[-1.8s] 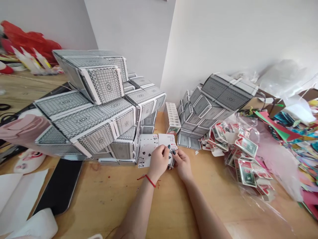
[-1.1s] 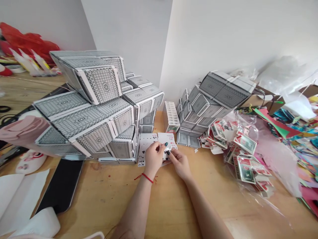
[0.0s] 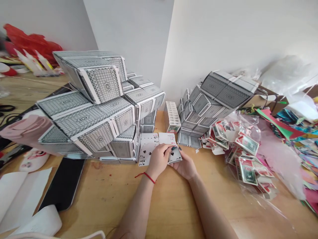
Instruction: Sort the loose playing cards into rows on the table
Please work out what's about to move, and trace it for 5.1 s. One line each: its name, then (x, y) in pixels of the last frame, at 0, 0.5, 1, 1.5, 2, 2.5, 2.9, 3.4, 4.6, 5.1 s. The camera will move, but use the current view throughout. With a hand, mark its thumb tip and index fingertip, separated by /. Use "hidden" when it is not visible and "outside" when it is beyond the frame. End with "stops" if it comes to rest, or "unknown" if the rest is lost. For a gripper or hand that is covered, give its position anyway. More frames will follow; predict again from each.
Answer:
folded face card with grey patterned back: (177, 157) (175, 154) (183, 152) (181, 152) (179, 152) (177, 152) (178, 151) (177, 151) (183, 151) (183, 152)
four of spades playing card: (172, 154) (170, 146) (164, 146) (172, 150) (172, 150) (173, 150) (173, 149) hidden hidden hidden
left hand: (171, 149)/(176, 147) (165, 145)/(168, 142) (164, 145)/(165, 143) (176, 156)/(175, 156) (175, 158)/(175, 141) (173, 159)/(176, 144) (171, 158)/(174, 142) (172, 158)/(177, 143) (173, 158)/(177, 143) (175, 159)/(179, 144)
right hand: (178, 150)/(173, 149) (178, 148)/(171, 147) (187, 149)/(182, 146) (183, 149)/(179, 144) (180, 151)/(177, 145) (180, 150)/(179, 143) (180, 149)/(180, 143) (178, 150)/(179, 143) (179, 150)/(189, 147) (179, 151)/(188, 147)

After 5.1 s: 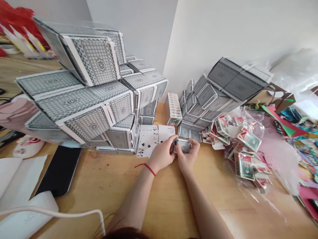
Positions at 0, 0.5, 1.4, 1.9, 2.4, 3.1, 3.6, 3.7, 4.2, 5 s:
folded face card with grey patterned back: (182, 145) (180, 144) (181, 147) (180, 142) (181, 141) (180, 142) (176, 144) (175, 144) stops
left hand: (174, 152)/(179, 137) (173, 151)/(179, 137) (175, 140)/(174, 139) (176, 144)/(178, 141) (178, 144)/(177, 136) (179, 155)/(178, 139) (174, 154)/(175, 139) (173, 152)/(174, 139) (171, 150)/(175, 138) (167, 149)/(174, 138)
right hand: (179, 144)/(188, 141) (177, 144)/(183, 136) (174, 147)/(184, 136) (173, 146)/(183, 136) (179, 147)/(181, 135) (185, 148)/(180, 135) (183, 145)/(179, 135) (182, 144)/(179, 134) (180, 144)/(178, 136) (179, 143)/(175, 139)

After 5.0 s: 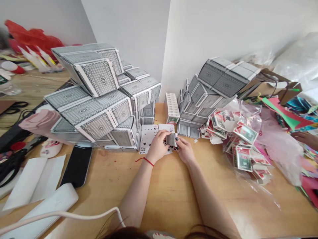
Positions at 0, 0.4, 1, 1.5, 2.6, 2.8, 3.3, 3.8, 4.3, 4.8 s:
folded face card with grey patterned back: (172, 140) (170, 140) (170, 140) (171, 141) (173, 138) (172, 141) (171, 141) (171, 139) (193, 133) (194, 132)
left hand: (167, 145)/(172, 135) (165, 145)/(171, 136) (165, 145)/(170, 135) (165, 146)/(172, 136) (172, 142)/(172, 131) (172, 139)/(171, 137) (168, 135)/(167, 142) (167, 133)/(167, 144) (163, 134)/(165, 141) (162, 134)/(164, 140)
right hand: (176, 140)/(174, 136) (175, 140)/(172, 141) (175, 140)/(176, 149) (176, 139)/(175, 146) (175, 141)/(175, 140) (172, 144)/(172, 142) (170, 146)/(171, 146) (177, 140)/(177, 144) (195, 136)/(196, 138) (198, 137)/(198, 139)

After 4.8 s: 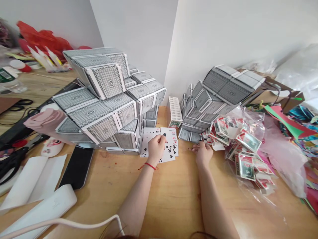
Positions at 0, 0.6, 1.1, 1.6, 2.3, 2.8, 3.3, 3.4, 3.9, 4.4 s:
four of spades playing card: (165, 139) (165, 139) (164, 139) (162, 137) (174, 143) (163, 132) (158, 126) (157, 126) (172, 138) (172, 139)
black number playing card: (169, 151) (169, 151) (169, 151) (169, 151) (169, 147) (168, 145) (163, 145) (166, 143) (179, 138) (168, 144)
left hand: (164, 138)/(166, 144) (164, 138)/(166, 144) (163, 137)/(165, 144) (161, 136)/(164, 142) (170, 139)/(168, 143) (157, 132)/(156, 137) (154, 132)/(154, 134) (155, 132)/(154, 133) (168, 140)/(168, 143) (165, 136)/(165, 138)
right hand: (200, 142)/(200, 145) (192, 141)/(190, 146) (186, 143)/(185, 144) (166, 156)/(170, 148) (182, 143)/(178, 151) (157, 156)/(155, 149) (161, 152)/(166, 139) (165, 149)/(171, 137) (173, 145)/(178, 136) (174, 143)/(177, 140)

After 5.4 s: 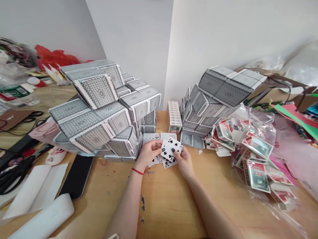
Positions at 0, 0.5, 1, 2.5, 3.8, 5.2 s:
left hand: (163, 151)/(165, 144) (160, 146)/(161, 142) (163, 148)/(164, 145) (163, 147)/(165, 145) (169, 149)/(167, 152) (166, 145)/(168, 146)
right hand: (174, 150)/(174, 146) (172, 152)/(171, 148) (173, 151)/(171, 150) (175, 150)/(172, 148) (174, 151)/(171, 151) (175, 154)/(170, 152)

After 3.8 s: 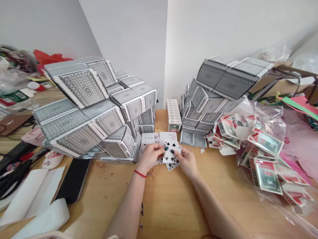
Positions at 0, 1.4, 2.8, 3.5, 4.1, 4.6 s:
four of spades playing card: (170, 151) (171, 151) (177, 148) (175, 150) (173, 149) (168, 151)
black number playing card: (178, 150) (178, 150) (180, 145) (180, 149) (176, 148) (172, 152)
left hand: (168, 149)/(166, 152) (165, 145)/(168, 146) (172, 151)/(172, 157) (173, 150)/(167, 158) (170, 151)/(169, 159) (175, 151)/(174, 150)
right hand: (173, 152)/(171, 151) (174, 154)/(170, 152) (183, 148)/(180, 146) (181, 147)/(175, 146) (176, 149)/(178, 159) (170, 154)/(173, 163)

